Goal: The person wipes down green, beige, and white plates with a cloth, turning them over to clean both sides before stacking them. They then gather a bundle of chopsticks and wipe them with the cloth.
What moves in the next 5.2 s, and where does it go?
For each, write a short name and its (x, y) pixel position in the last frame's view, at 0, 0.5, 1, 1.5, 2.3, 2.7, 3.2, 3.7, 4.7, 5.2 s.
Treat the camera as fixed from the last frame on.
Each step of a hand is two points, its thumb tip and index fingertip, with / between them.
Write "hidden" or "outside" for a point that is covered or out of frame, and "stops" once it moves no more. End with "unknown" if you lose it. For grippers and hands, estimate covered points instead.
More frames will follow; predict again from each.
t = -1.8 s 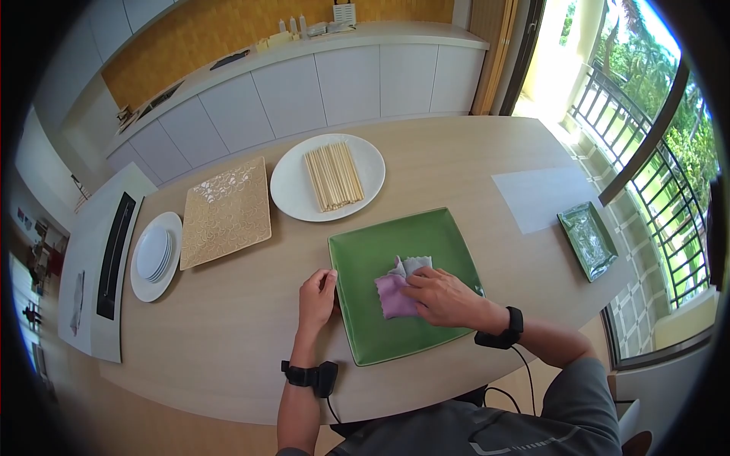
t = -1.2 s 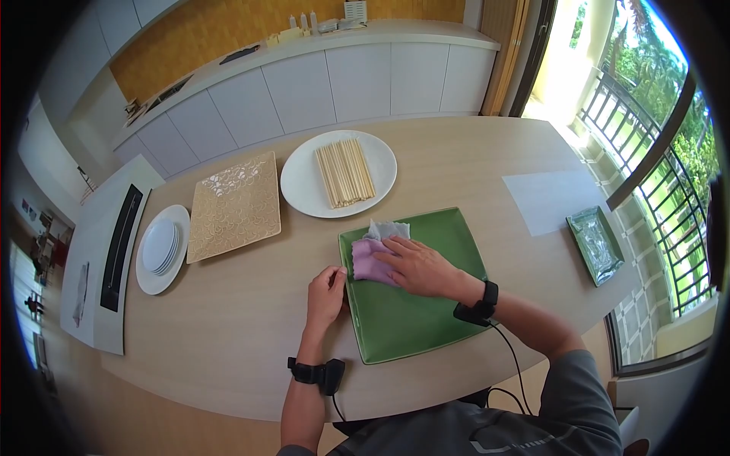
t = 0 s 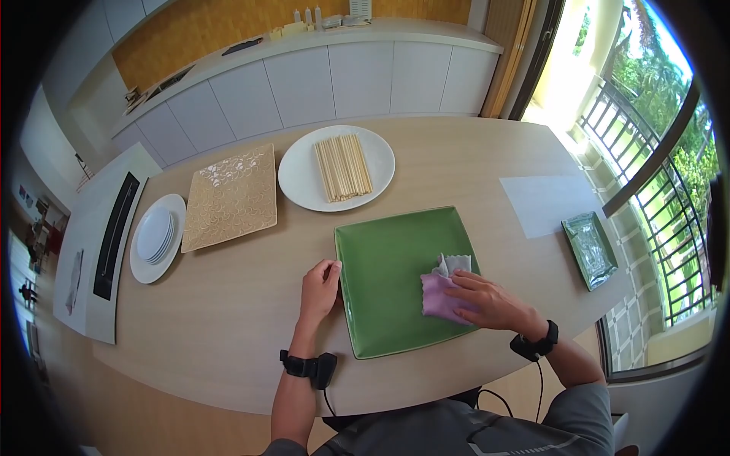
pink and grey cloth: (446, 288) (376, 324) (357, 260) (396, 219) (464, 265) (473, 298) (442, 320) (362, 335) (345, 253) (396, 249)
left hand: (337, 263)/(339, 269) (337, 262)/(338, 268) (337, 263)/(337, 264) (337, 263)/(339, 266) (338, 262)/(339, 268) (338, 262)/(338, 269) (337, 262)/(337, 267) (324, 256)/(340, 271) (321, 254)/(340, 269) (339, 265)/(342, 270)
right hand: (460, 309)/(451, 290) (399, 349)/(387, 334) (368, 282)/(356, 264) (406, 233)/(401, 211) (474, 276)/(475, 260) (481, 314)/(482, 298) (454, 344)/(452, 329) (380, 361)/(367, 342) (355, 276)/(346, 252) (406, 269)/(403, 247)

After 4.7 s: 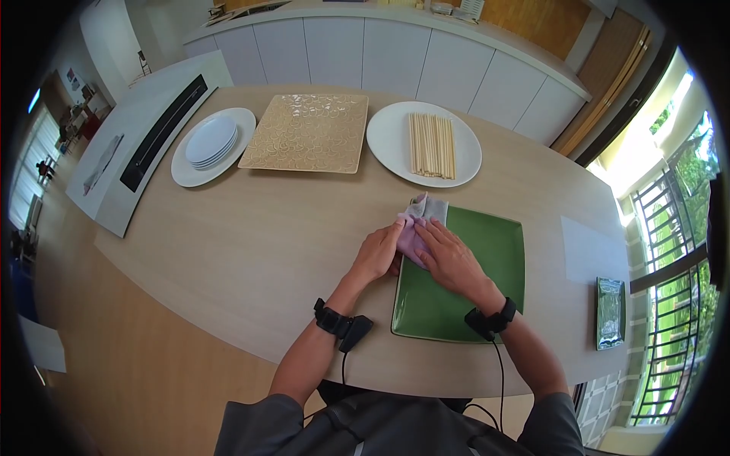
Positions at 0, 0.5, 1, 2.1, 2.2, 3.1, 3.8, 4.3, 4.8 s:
pink and grey cloth: (420, 226) (466, 241) (471, 288) (472, 245) (480, 258) (431, 277) (447, 227) (485, 250) (482, 289)
left hand: (398, 219)/(405, 240) (408, 236)/(405, 242) stops
right hand: (422, 252)/(421, 226) (468, 263)/(472, 242) (479, 312)/(472, 292) (471, 268)/(476, 248) (479, 277)/(483, 261) (438, 305)/(433, 283) (447, 254)/(449, 228) (483, 275)/(488, 250) (485, 317)/(483, 290)

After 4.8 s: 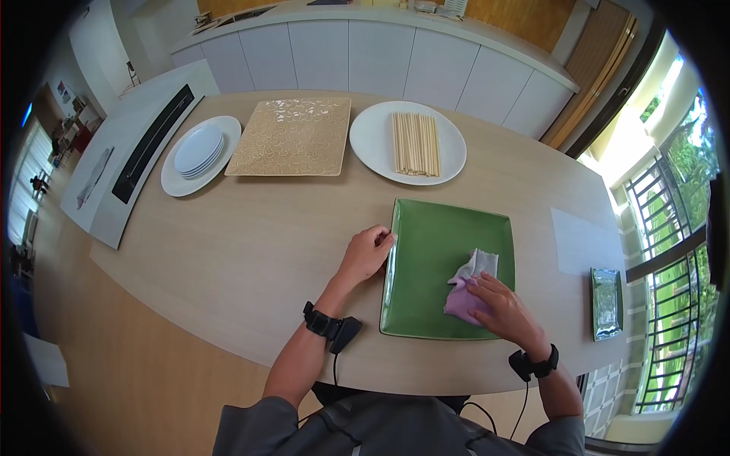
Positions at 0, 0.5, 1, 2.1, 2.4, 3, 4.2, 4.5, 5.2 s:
pink and grey cloth: (470, 285) (415, 277) (426, 228) (444, 287) (421, 276) (431, 233) (420, 281) (414, 237) (473, 226)
right hand: (475, 313)/(471, 286) (424, 305)/(416, 278) (426, 251)/(428, 227) (450, 307)/(446, 295) (429, 299)/(422, 281) (433, 254)/(437, 235) (432, 309)/(422, 285) (415, 269)/(415, 240) (468, 250)/(478, 223)

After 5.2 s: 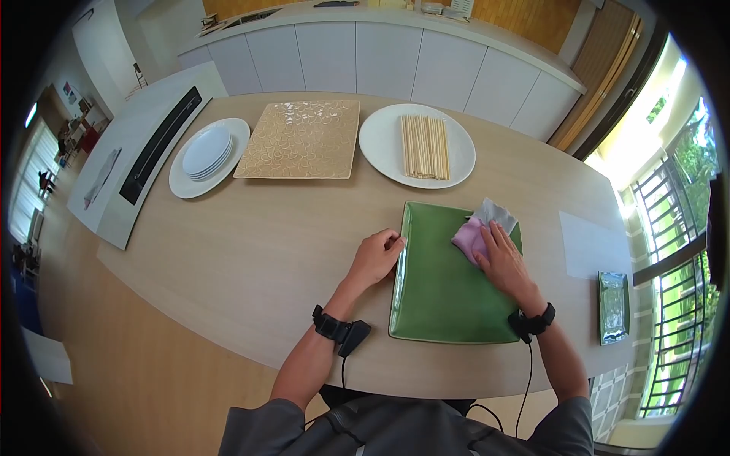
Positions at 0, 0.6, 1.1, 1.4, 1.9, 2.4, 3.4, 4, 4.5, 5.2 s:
pink and grey cloth: (482, 229) (512, 270) (520, 255) (519, 240) (530, 235) (528, 247) (531, 266) stops
right hand: (477, 253)/(487, 227) (520, 285)/(523, 267) (524, 259)/(525, 249) (523, 243)/(522, 235) (533, 237)/(531, 228) (534, 250)/(531, 238) (534, 258)/(523, 253) (528, 271)/(523, 257) (526, 274)/(523, 258) (525, 275)/(526, 265)

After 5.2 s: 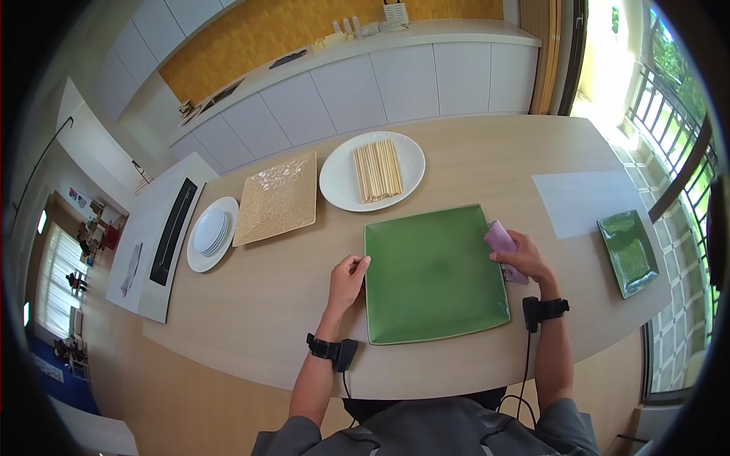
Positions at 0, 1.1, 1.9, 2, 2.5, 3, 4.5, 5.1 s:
pink and grey cloth: (503, 247) (509, 229) (483, 269) (482, 269) (465, 239) (440, 221) (415, 333) (490, 318)
left hand: (367, 259)/(367, 264) (406, 243)/(392, 232) (489, 288)/(496, 271) (490, 287)/(495, 270) (473, 248)/(477, 233) (443, 227)/(447, 214) (419, 346)/(432, 329) (495, 333)/(509, 316)
right hand: (494, 257)/(498, 246) (516, 232)/(505, 221) (495, 243)/(494, 236) (494, 244)/(493, 238) (495, 246)/(492, 241) (487, 250)/(494, 250) stops

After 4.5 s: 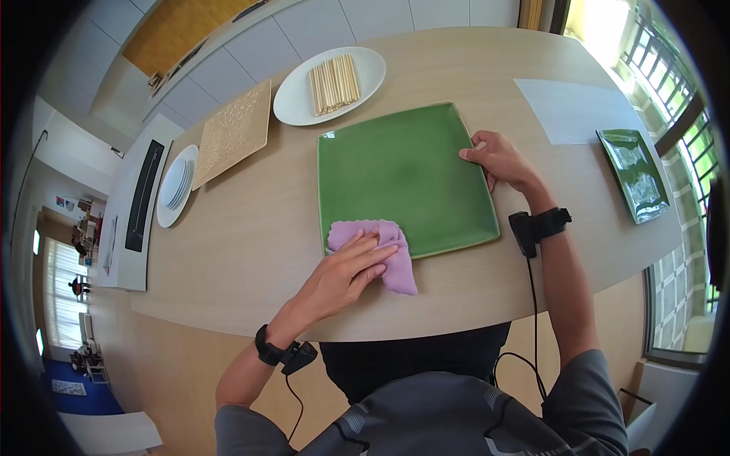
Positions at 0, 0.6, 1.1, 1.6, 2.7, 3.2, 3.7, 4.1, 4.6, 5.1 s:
pink and grey cloth: (375, 251) (472, 230) (431, 241) (349, 253) (354, 133) (427, 118) (460, 144) (460, 209) (396, 171) (343, 163)
left hand: (382, 269)/(396, 246) (482, 250)/(497, 228) (438, 263)/(455, 240) (351, 270)/(363, 249) (350, 140)/(358, 123) (427, 122)/(435, 107) (465, 159)/(478, 143) (461, 230)/(484, 212) (399, 188)/(409, 166) (334, 178)/(339, 159)
right hand: (462, 151)/(474, 154) (463, 151)/(475, 155) (465, 153)/(477, 158) (465, 152)/(478, 158) (467, 151)/(480, 160) (481, 118)/(473, 153) (490, 110)/(475, 155) (479, 119)/(475, 157) (467, 149)/(473, 161) (468, 150)/(475, 161)

